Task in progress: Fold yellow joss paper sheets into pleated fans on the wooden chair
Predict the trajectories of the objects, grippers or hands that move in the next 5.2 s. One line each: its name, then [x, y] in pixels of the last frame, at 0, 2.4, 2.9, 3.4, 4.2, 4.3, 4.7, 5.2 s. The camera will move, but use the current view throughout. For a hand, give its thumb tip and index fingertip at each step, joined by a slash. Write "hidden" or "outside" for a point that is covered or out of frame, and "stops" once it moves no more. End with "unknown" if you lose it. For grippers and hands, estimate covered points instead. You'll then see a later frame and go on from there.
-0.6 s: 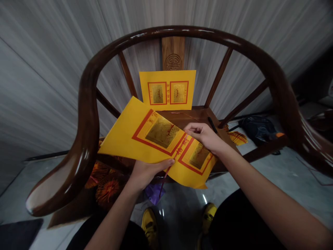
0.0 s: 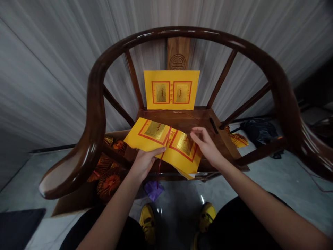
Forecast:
folded stack of yellow joss paper: [168, 144] [186, 165] [193, 165] [198, 169] [188, 172] [188, 171] [186, 170] [184, 171]
thin red string: [160, 165] hidden [221, 154] [224, 171] [202, 168] [202, 168] [201, 167] [195, 165]
right hand: [192, 132]/[193, 130] [190, 141]/[192, 137] [198, 128]/[192, 136] [197, 129]/[194, 132] [205, 176]/[202, 171] [204, 176]/[202, 171] [205, 166]/[204, 168] [204, 165]/[198, 168]

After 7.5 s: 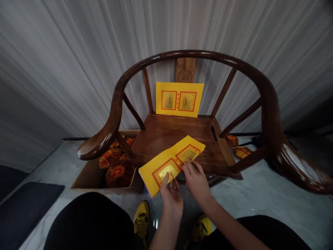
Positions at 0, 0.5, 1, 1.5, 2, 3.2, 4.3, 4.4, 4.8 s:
folded stack of yellow joss paper: [174, 160] [176, 156] [173, 140] [173, 144] [171, 146] [171, 152] stops
thin red string: [180, 165] [176, 164] [172, 150] [176, 153] [172, 151] [171, 156] [175, 155] [175, 154] [171, 151]
left hand: [169, 174]/[168, 171] [162, 162]/[158, 158] [163, 137]/[159, 133] [164, 144]/[158, 140] [160, 151]/[155, 147] [166, 137]/[161, 136] [174, 149]/[176, 150] [174, 149]/[176, 150] [177, 138]/[175, 138]
right hand: [190, 173]/[182, 169] [182, 173]/[179, 171] [180, 160]/[180, 160] [174, 169]/[174, 166] [175, 162]/[172, 159] [177, 169]/[172, 164] [176, 164]/[177, 164] [175, 162]/[177, 163] [170, 166]/[172, 166]

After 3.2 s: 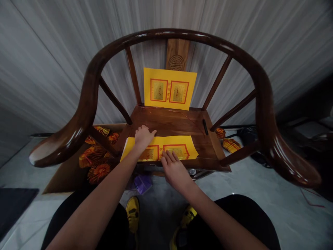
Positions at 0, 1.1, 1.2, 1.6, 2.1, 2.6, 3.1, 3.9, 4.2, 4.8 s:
left hand: [155, 131]/[150, 130] [164, 144]/[166, 146] [164, 144]/[167, 146] [168, 133]/[165, 132] [171, 129]/[168, 129] [167, 146]/[168, 147] [164, 148]/[166, 152] [164, 151]/[166, 152] [165, 156]/[166, 151] [166, 152]/[166, 151]
right hand: [167, 166]/[162, 160] [166, 160]/[167, 160] [165, 159]/[167, 159] [160, 164]/[162, 163] [158, 163]/[160, 165] [162, 161]/[163, 161] [161, 154]/[164, 154] [162, 156]/[165, 157] [161, 155]/[165, 157] [161, 157]/[167, 155]

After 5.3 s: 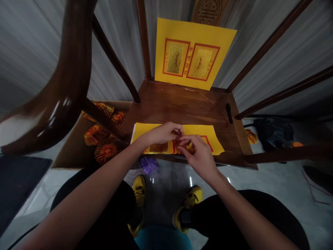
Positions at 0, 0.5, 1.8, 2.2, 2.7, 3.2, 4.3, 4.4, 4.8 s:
left hand: [179, 139]/[183, 139] [183, 140]/[181, 138] [183, 141]/[183, 139] [183, 140]/[182, 139] [183, 139]/[182, 138] [182, 139]/[182, 137] [176, 144]/[176, 145] stops
right hand: [180, 146]/[180, 141] [190, 139]/[189, 138] [180, 142]/[182, 143] [180, 141]/[184, 142] [180, 139]/[187, 133] [178, 139]/[185, 131] [182, 146]/[180, 146] stops

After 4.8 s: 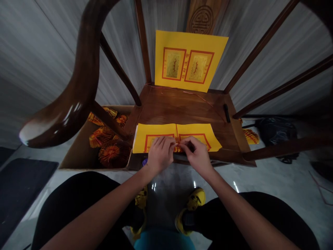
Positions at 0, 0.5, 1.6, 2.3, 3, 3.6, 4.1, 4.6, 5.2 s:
left hand: [174, 144]/[175, 145] [176, 143]/[179, 143] [179, 140]/[179, 141] [181, 140]/[179, 140] [181, 146]/[178, 146] [178, 155]/[176, 154] [174, 153]/[173, 153] [171, 151]/[171, 150] [180, 150]/[180, 146]
right hand: [181, 144]/[181, 145] [184, 139]/[183, 140] [185, 141]/[182, 143] [184, 146]/[181, 149] [184, 147]/[183, 147] [184, 153]/[180, 150] [185, 154]/[185, 151] [186, 153]/[186, 152] [186, 153]/[185, 149]

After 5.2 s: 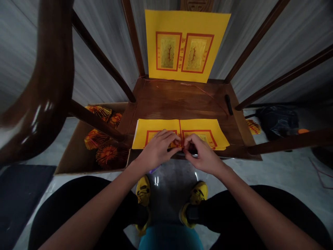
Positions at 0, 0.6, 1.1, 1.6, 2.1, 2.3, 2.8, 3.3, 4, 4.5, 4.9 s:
thin red string: [183, 145] [182, 146] [180, 146] [179, 147] [178, 148] [178, 148] [177, 147] [178, 150] [177, 152] [178, 150] [182, 149]
left hand: [181, 149]/[181, 145] [177, 148]/[177, 150] [175, 148]/[174, 149] [173, 150]/[174, 151] [172, 150]/[171, 152] [173, 151]/[170, 152] [170, 150]/[169, 152] [169, 154]/[170, 155] [164, 154]/[169, 158] [173, 153]/[174, 155] [181, 153]/[181, 150]
right hand: [187, 151]/[186, 147] [187, 151]/[187, 148] [187, 151]/[190, 149] [187, 152]/[189, 150] [187, 153]/[189, 154] [187, 152]/[191, 155] [184, 149]/[195, 152] [187, 154]/[187, 157] [186, 155]/[191, 157] [186, 152]/[186, 154] [186, 150]/[186, 150]

